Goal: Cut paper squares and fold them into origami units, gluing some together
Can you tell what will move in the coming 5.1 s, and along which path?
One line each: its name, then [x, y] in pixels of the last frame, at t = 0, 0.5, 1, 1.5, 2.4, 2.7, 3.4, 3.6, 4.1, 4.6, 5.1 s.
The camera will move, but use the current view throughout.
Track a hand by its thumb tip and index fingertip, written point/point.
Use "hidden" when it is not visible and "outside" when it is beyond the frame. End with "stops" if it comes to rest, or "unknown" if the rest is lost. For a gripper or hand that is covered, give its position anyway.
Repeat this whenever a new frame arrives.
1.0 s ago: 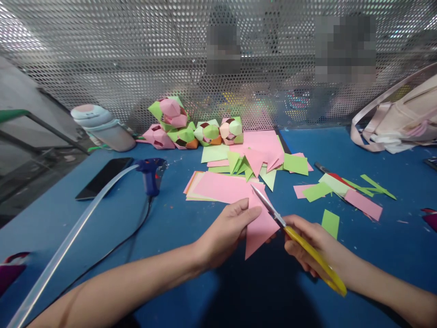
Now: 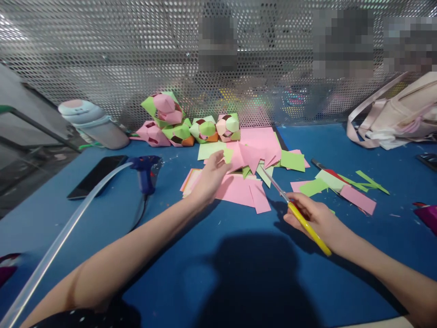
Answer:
scissors with red and yellow handles: [292, 208] [297, 201] [285, 209] [304, 192] [301, 191] stops
pink folded paper triangle: [246, 188] [241, 168] [241, 168] [241, 168] [241, 168] [241, 168] [241, 168] [241, 168] hidden hidden hidden
small pink paper offcut: [261, 200] [283, 205] hidden hidden hidden hidden hidden hidden hidden hidden hidden
long pink paper sheet: [232, 189] [236, 193] [229, 193] [239, 197] [197, 205] stops
peach paper sheet: hidden hidden hidden hidden hidden hidden [196, 170] [197, 165] [201, 165] [201, 162] [157, 149]
right hand: [283, 216]/[282, 201] [288, 208]/[289, 189] [288, 212]/[286, 195] [311, 197]/[309, 184] [235, 215]/[229, 202] [236, 216]/[230, 207] [232, 215]/[227, 205] [229, 212]/[224, 202] [226, 202]/[222, 195] [229, 194]/[226, 194] [228, 177]/[229, 164]

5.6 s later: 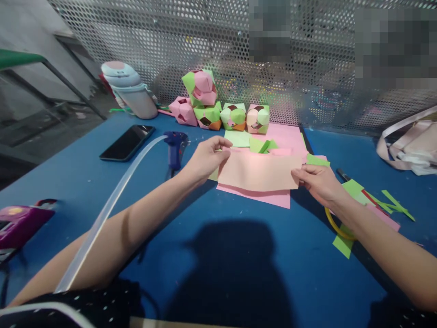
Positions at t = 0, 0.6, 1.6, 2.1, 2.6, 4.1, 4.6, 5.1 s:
long pink paper sheet: [256, 195] [256, 195] [256, 195] [258, 191] [250, 171] [247, 168] stops
peach paper sheet: [259, 172] [260, 183] [264, 187] [302, 186] [319, 194] [295, 244] [298, 256] [296, 251]
left hand: [229, 152]/[231, 146] [237, 174]/[242, 165] [235, 178]/[230, 176] [253, 194]/[253, 182] [246, 172]/[242, 172] [265, 205]/[267, 192] [260, 229]/[269, 211] [258, 221]/[266, 217]
right hand: [293, 170]/[298, 180] [289, 179]/[294, 186] [295, 174]/[293, 175] [334, 180]/[333, 179] [348, 184]/[348, 188] [282, 209]/[276, 201] [282, 240]/[271, 221] [285, 230]/[270, 211]

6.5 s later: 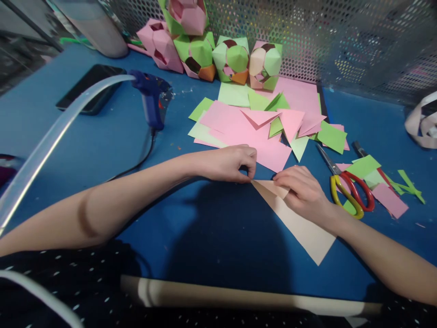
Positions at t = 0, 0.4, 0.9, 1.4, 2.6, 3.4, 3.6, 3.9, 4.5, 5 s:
peach paper sheet: [302, 220] [302, 221] [302, 222] [303, 224] [305, 229] [304, 229] [304, 230] [305, 231] [303, 226] [300, 221]
left hand: [251, 178]/[251, 183] [251, 179]/[253, 183] [251, 179]/[254, 183] [251, 182]/[254, 184] [255, 183]/[257, 184] [256, 183]/[261, 185] [256, 184]/[261, 185] [256, 183]/[261, 185] [257, 174]/[265, 179] [281, 246]/[287, 199]
right hand: [285, 185]/[274, 187] [279, 193]/[270, 191] [278, 197]/[272, 198] [279, 200]/[274, 202] [286, 205]/[281, 201] [286, 209]/[281, 204] [287, 209]/[281, 204] [288, 210]/[281, 204] [287, 212]/[282, 209] [290, 217]/[284, 210]

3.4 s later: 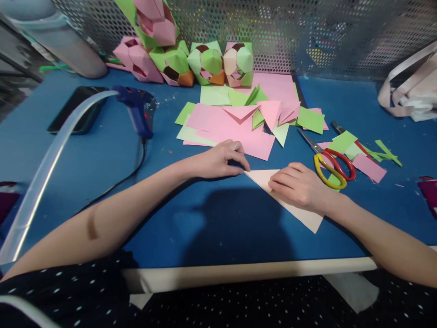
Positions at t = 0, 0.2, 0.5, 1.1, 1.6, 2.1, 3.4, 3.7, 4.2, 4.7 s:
scissors with red and yellow handles: [324, 157] [324, 157] [324, 157] [324, 157] [324, 157] [324, 157] [322, 158] [323, 157] [324, 158] [332, 170]
peach paper sheet: [292, 203] [293, 204] [293, 204] [292, 201] [290, 198] [290, 197] [294, 187] [295, 181] [291, 132] [264, 121]
left hand: [245, 171]/[250, 172] [245, 171]/[250, 173] [245, 171]/[250, 172] [243, 161]/[251, 165] [275, 221]/[275, 181] [261, 194]/[257, 183] [259, 180]/[266, 170] [260, 172]/[264, 173] [255, 158]/[247, 152] [252, 152]/[253, 136]
right hand: [275, 189]/[270, 186] [276, 189]/[270, 186] [276, 189]/[270, 186] [276, 191]/[272, 190] [280, 195]/[275, 192] [276, 191]/[277, 194] [329, 163]/[322, 161] [331, 162]/[330, 162] [329, 165]/[334, 156] [324, 181]/[316, 159]

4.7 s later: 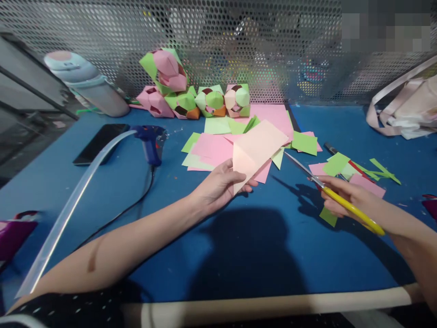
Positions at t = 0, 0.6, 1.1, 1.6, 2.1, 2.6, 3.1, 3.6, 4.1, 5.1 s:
scissors with red and yellow handles: [328, 191] [303, 210] [296, 209] [297, 211] [296, 212] [296, 212] [294, 210] [291, 212] [290, 213] [287, 219]
peach paper sheet: [259, 150] [259, 144] [268, 145] [269, 149] [269, 149] [270, 152] [269, 150] [266, 162] [264, 167] [326, 190]
peach folded paper triangle: hidden hidden hidden hidden hidden hidden hidden [254, 191] [259, 197] [242, 157]
left hand: [249, 178]/[249, 163] [242, 163]/[243, 162] [255, 174]/[255, 168] [258, 179]/[257, 170] [258, 179]/[256, 170] [258, 179]/[258, 173] [258, 179]/[258, 173] [265, 188]/[266, 184] [271, 199]/[273, 194] [245, 168]/[248, 155]
right hand: [320, 204]/[311, 182] [291, 221]/[288, 209] [283, 220]/[285, 210] [282, 224]/[285, 211] [286, 214]/[283, 212] [282, 219]/[283, 211] [281, 220]/[283, 209] [280, 222]/[280, 209] [277, 227]/[278, 209] [296, 225]/[284, 212]

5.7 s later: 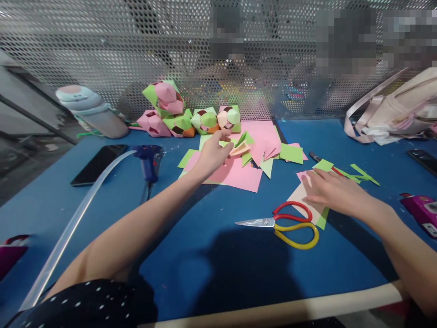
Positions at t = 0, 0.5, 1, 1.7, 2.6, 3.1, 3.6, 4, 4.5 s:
scissors with red and yellow handles: [281, 223] [281, 223] [281, 223] [281, 223] [270, 223] [279, 199] [283, 191] stops
peach paper sheet: [307, 200] [306, 199] [309, 200] [301, 185] [247, 165] [248, 183] [260, 242] [264, 231] [262, 246]
left hand: [234, 146]/[233, 137] [251, 195]/[253, 191] unknown
right hand: [306, 196]/[304, 177] [304, 198]/[299, 174] [313, 189]/[301, 170] [303, 163]/[302, 166] [275, 244]/[262, 228] [275, 192]/[270, 184] [266, 218]/[275, 221] [264, 211]/[268, 214] [267, 225]/[256, 223]

